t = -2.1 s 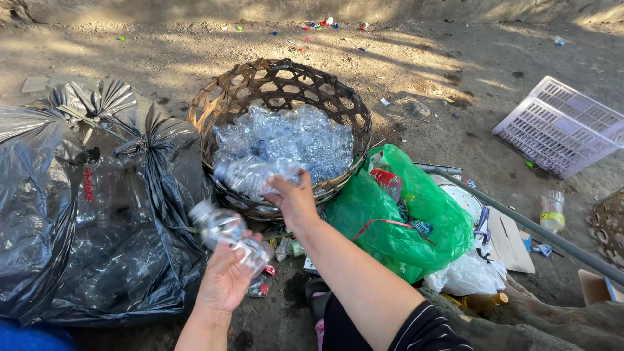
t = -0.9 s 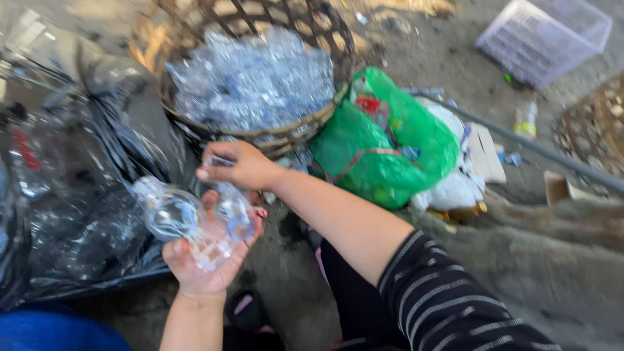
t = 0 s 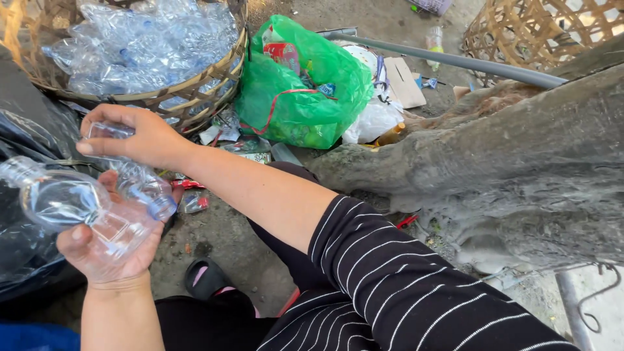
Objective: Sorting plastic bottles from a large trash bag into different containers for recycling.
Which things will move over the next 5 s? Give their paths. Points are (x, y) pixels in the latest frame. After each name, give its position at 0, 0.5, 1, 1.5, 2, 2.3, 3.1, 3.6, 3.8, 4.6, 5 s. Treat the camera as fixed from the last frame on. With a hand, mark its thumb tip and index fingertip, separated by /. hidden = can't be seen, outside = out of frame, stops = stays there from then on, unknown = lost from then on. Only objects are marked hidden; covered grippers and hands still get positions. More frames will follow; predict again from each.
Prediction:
rounded clear plastic bottle: (78, 207) (87, 242) (143, 206) (191, 207) (137, 222) (128, 211) (149, 201) (163, 192) (159, 196) (161, 199) (153, 195)
crumpled clear plastic bottle: (135, 173) (145, 200) (170, 199) (157, 189) (164, 195) (139, 167) hidden hidden hidden hidden hidden
left hand: (77, 233)/(109, 177) (98, 269)/(128, 216) (184, 228)/(159, 201) (210, 230)/(185, 198) (155, 245)/(169, 204) (157, 221)/(145, 191) (148, 196)/(157, 192) (167, 226)/(192, 198) (177, 219)/(188, 204) (190, 210)/(180, 202) (189, 202)/(166, 202)
right hand: (85, 146)/(80, 135) (82, 167)/(81, 172) (113, 168)/(114, 165) (130, 176)/(138, 177) (141, 171)/(127, 155) (150, 180)/(153, 167) (136, 106)/(143, 99) (134, 171)/(132, 169) (126, 178)/(128, 170) (132, 197)/(130, 190) (124, 193)/(127, 188)

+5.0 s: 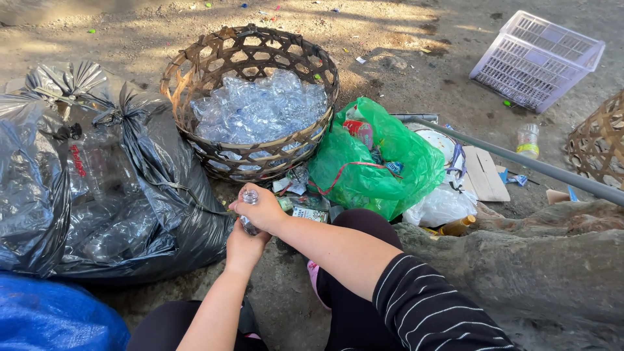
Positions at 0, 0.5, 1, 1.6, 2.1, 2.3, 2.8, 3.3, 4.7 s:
rounded clear plastic bottle: (250, 215) (254, 219) (259, 221) (263, 226) (257, 228) (254, 230) (253, 227) (259, 229) (246, 240)
left hand: (273, 230)/(254, 225) (265, 217)/(247, 215) (218, 249)/(276, 228) (263, 254)/(273, 234) (273, 247)/(272, 239) (278, 245)/(266, 236) (274, 241)/(260, 228) (242, 243)/(273, 230) (261, 249)/(262, 237)
right hand: (233, 208)/(236, 205) (233, 200)/(236, 199) (263, 178)/(260, 190) (250, 209)/(239, 204) (245, 223)/(238, 220) (239, 228)/(235, 223) (241, 230)/(238, 226) (246, 209)/(239, 204) (235, 238)/(233, 232)

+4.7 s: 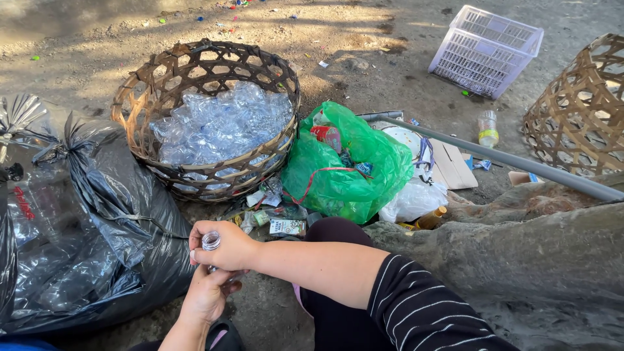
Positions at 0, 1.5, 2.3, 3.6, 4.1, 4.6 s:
rounded clear plastic bottle: (214, 256) (196, 249) (209, 245) (225, 229) (245, 206) hidden
left hand: (232, 264)/(232, 251) (145, 246)/(153, 237) (221, 257)/(220, 241) (243, 241)/(231, 233) (249, 228)/(215, 212) (172, 228)/(156, 222)
right hand: (199, 257)/(197, 251) (219, 253)/(202, 232) (202, 237)/(195, 234) (203, 222)/(205, 218) (247, 189)/(256, 184) (227, 100)/(246, 97)

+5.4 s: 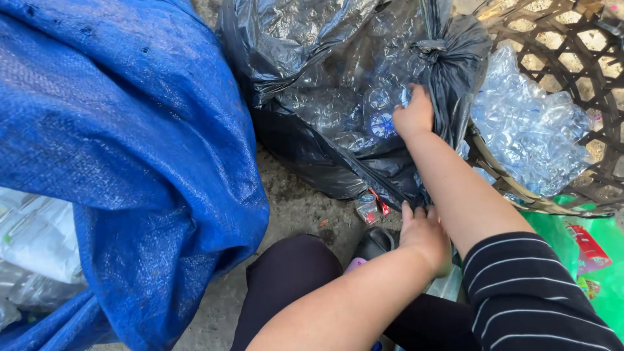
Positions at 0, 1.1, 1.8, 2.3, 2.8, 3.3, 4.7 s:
clear plastic bottle with bluish neck: hidden hidden hidden hidden (410, 61) (525, 231) (461, 346)
left hand: (441, 252)/(434, 222) (448, 249)/(435, 216) (446, 252)/(437, 207) (441, 231)/(435, 201) (476, 246)/(449, 214) (470, 209)/(486, 234) outside/(484, 343)
right hand: (399, 107)/(409, 87) (382, 123)/(393, 104) (360, 117)/(364, 110) (372, 62)/(372, 56) (405, 72)/(416, 74) (612, 275)/(591, 253) (531, 311)/(533, 302)

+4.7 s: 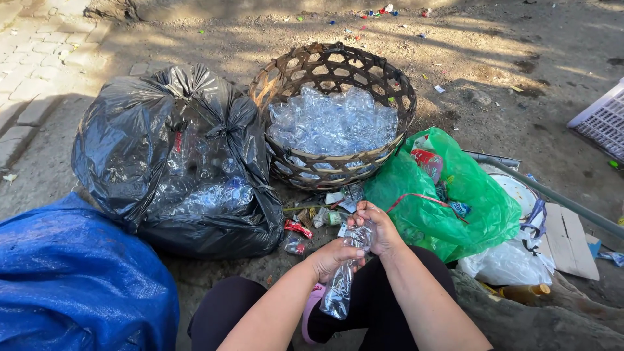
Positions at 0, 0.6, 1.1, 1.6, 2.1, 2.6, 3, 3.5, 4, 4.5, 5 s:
clear plastic bottle with bluish neck: (346, 268) (298, 220) (305, 224) (311, 234) (312, 231) (306, 244) (313, 236) (316, 239) (309, 241) (318, 246) (318, 246)
left hand: (362, 254)/(359, 254) (308, 201)/(282, 219) (298, 195)/(287, 208) (308, 212)/(295, 230) (312, 211)/(313, 216) (301, 218)/(301, 224) (314, 217)/(311, 210) (315, 217)/(313, 214) (299, 213)/(299, 222) (318, 231)/(322, 227) (317, 232)/(325, 226)
right hand: (361, 212)/(360, 207) (317, 246)/(331, 215) (318, 251)/(336, 216) (318, 257)/(337, 224) (319, 269)/(319, 240) (318, 279)/(325, 241) (323, 271)/(313, 241) (323, 273)/(320, 246) (313, 272)/(318, 254) (321, 279)/(322, 271) (319, 277)/(318, 269)

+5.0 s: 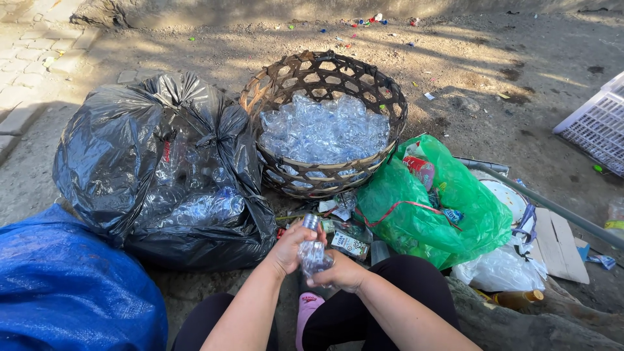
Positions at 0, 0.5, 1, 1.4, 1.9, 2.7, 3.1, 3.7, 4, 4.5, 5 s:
clear plastic bottle with bluish neck: (312, 251) (306, 237) (309, 243) (314, 243) (313, 248) (329, 264) (324, 202) hidden hidden hidden hidden
crinkled clear plastic bottle: hidden hidden hidden hidden hidden (186, 208) (186, 208) (186, 208) (186, 208) (187, 187) (305, 212)
left hand: (311, 236)/(319, 230) (299, 216)/(288, 220) (320, 222)/(302, 226) (307, 213)/(308, 226) (328, 224)/(319, 231) (344, 246)/(346, 242) (288, 196)/(279, 201) (310, 214)/(302, 211) (301, 210)/(296, 211) (294, 199)/(305, 206) (319, 199)/(303, 186)
right hand: (314, 282)/(312, 273) (306, 253)/(315, 235) (295, 271)/(311, 253) (301, 268)/(311, 265) (301, 273)/(311, 271) (317, 285)/(314, 286) (315, 220)/(321, 217) (235, 158)/(243, 138) (205, 212)/(211, 186) (223, 161)/(230, 154) (339, 207)/(339, 209)

